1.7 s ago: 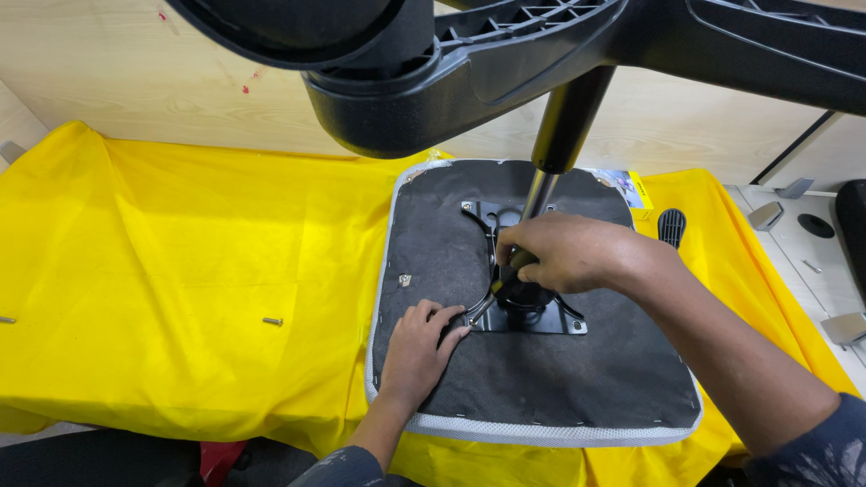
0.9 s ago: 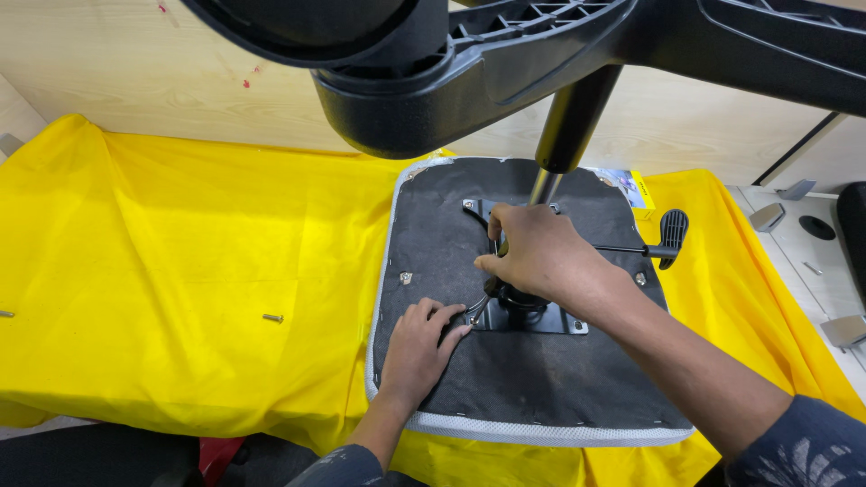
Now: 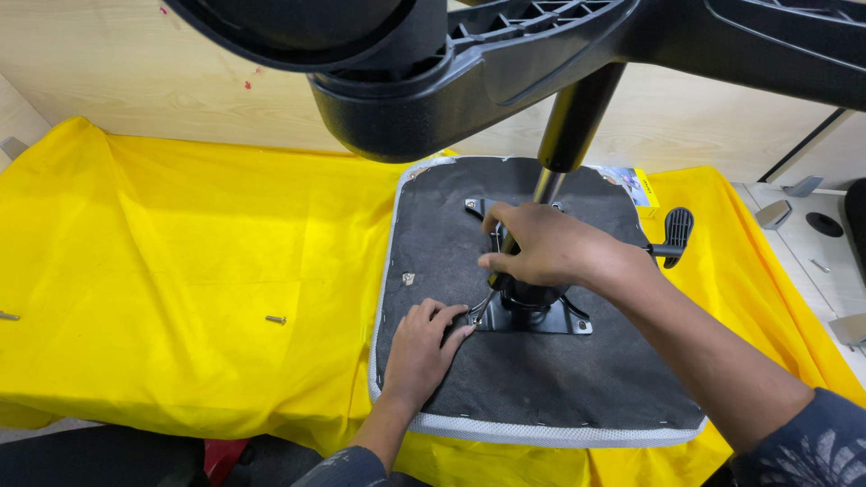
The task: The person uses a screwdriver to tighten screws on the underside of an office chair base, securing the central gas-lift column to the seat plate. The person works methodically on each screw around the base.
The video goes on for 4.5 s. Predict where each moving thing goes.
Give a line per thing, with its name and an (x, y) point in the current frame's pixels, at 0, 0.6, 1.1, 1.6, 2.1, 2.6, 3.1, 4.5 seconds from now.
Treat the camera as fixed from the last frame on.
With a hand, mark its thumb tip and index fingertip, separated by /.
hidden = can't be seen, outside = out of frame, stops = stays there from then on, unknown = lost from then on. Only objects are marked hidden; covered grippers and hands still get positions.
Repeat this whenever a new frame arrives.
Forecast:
right hand: (490, 257)/(495, 231) (494, 257)/(499, 237) (508, 268)/(493, 243) (493, 256)/(488, 249) (481, 252)/(502, 251) (505, 277)/(480, 239) (495, 253)/(482, 235) (489, 271)/(496, 247)

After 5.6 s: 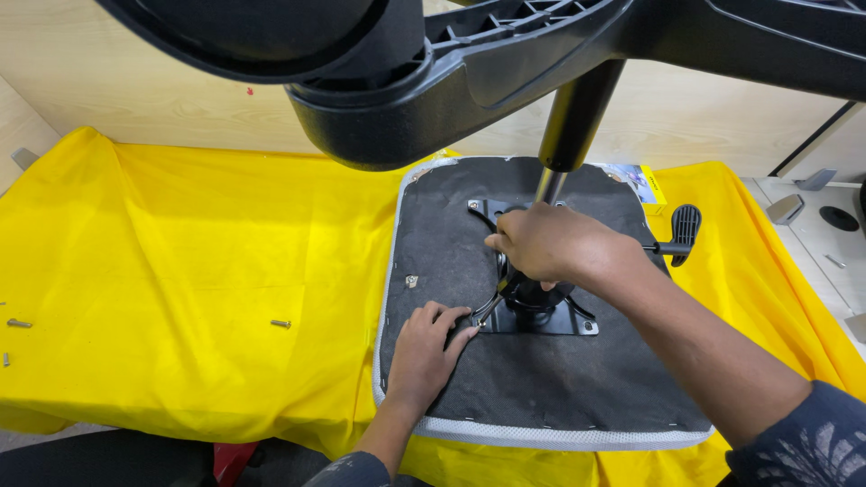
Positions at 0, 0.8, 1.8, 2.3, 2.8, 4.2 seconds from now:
right hand: (490, 243)/(517, 250) (480, 248)/(489, 245) (487, 251)/(500, 242) (486, 273)/(478, 237) (489, 239)/(518, 236) (502, 268)/(501, 241)

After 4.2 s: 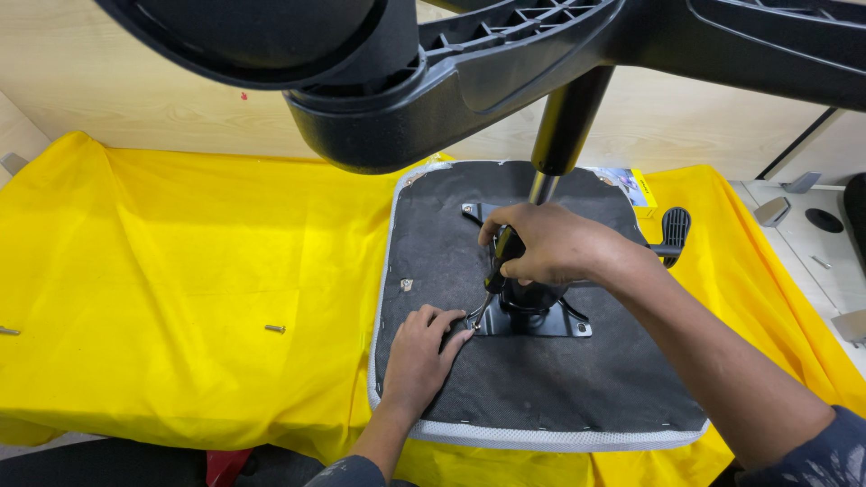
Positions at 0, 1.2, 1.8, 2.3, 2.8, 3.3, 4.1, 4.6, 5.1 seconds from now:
black and yellow screwdriver: (498, 269) (506, 289) (500, 279) (495, 270) (494, 272) (502, 270) (493, 270) (496, 271) (501, 270)
right hand: (496, 269)/(494, 243) (492, 269)/(508, 264) (487, 272)/(509, 254) (480, 248)/(511, 241) (479, 246)/(496, 248) (493, 258)/(509, 238) (477, 274)/(471, 237) (482, 275)/(473, 245) (495, 270)/(486, 231)

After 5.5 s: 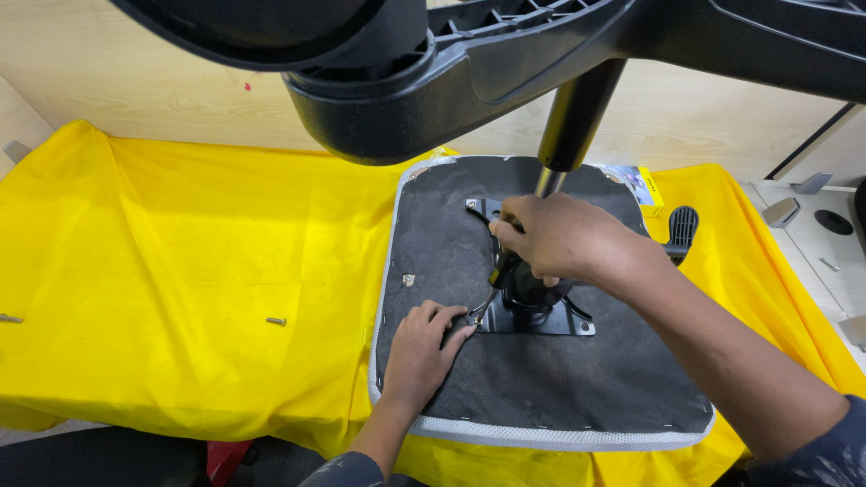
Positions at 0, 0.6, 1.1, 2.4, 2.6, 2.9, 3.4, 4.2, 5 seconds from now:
black and yellow screwdriver: (502, 268) (506, 267) (503, 266) (557, 304) (539, 305) (536, 282) (535, 293) (499, 266) (494, 265)
right hand: (495, 238)/(510, 231) (504, 239)/(511, 233) (489, 249)/(505, 251) (552, 310)/(560, 290) (532, 315)/(540, 294) (533, 293)/(534, 270) (533, 303)/(534, 279) (501, 259)/(498, 233) (491, 255)/(488, 231)

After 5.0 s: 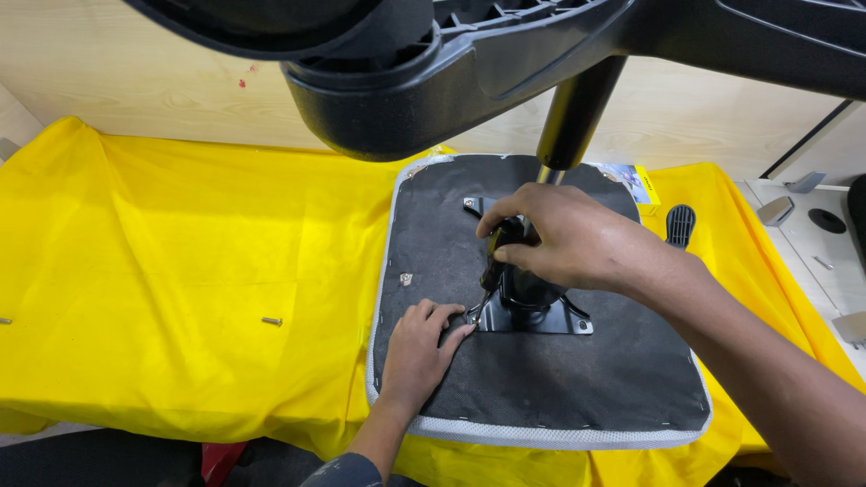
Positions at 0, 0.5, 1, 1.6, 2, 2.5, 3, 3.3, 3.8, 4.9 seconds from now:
right hand: (493, 255)/(489, 231) (499, 248)/(496, 221) (502, 234)/(507, 212) (496, 239)/(510, 232) (490, 253)/(503, 234) (482, 274)/(470, 250) (470, 228)/(487, 199) (491, 264)/(480, 233) (483, 271)/(460, 240) (508, 264)/(483, 230)

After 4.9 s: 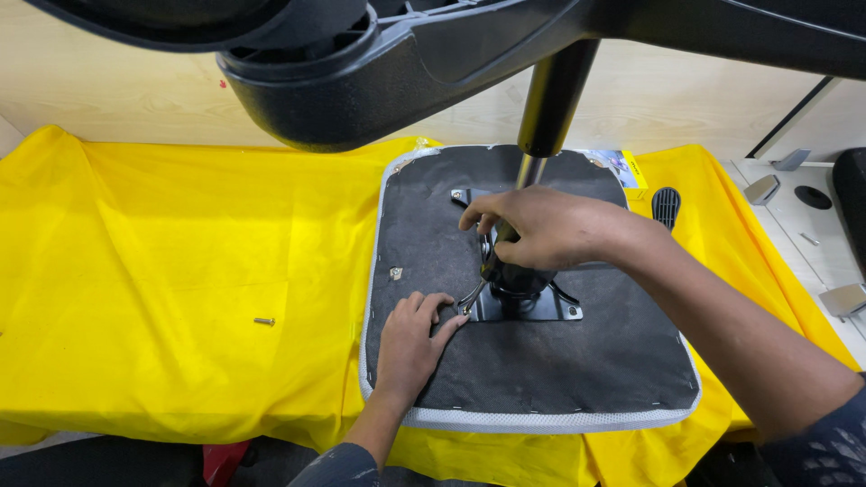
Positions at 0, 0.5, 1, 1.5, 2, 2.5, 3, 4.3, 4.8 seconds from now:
black and yellow screwdriver: (494, 258) (497, 258) (490, 255) (496, 258) (477, 271) (483, 273) (488, 275) (495, 255) (493, 263)
left hand: (465, 322)/(450, 304) (465, 320)/(450, 301) (466, 320)/(451, 301) (464, 322)/(450, 303) (463, 321)/(462, 296) (468, 312)/(467, 297) (471, 309)/(466, 304) stops
right hand: (497, 250)/(471, 217) (494, 231)/(492, 224) (462, 250)/(470, 225) (494, 248)/(452, 232) (455, 227)/(432, 214) (461, 262)/(412, 231) (450, 244)/(502, 245) (495, 231)/(503, 224) (485, 235)/(503, 232)

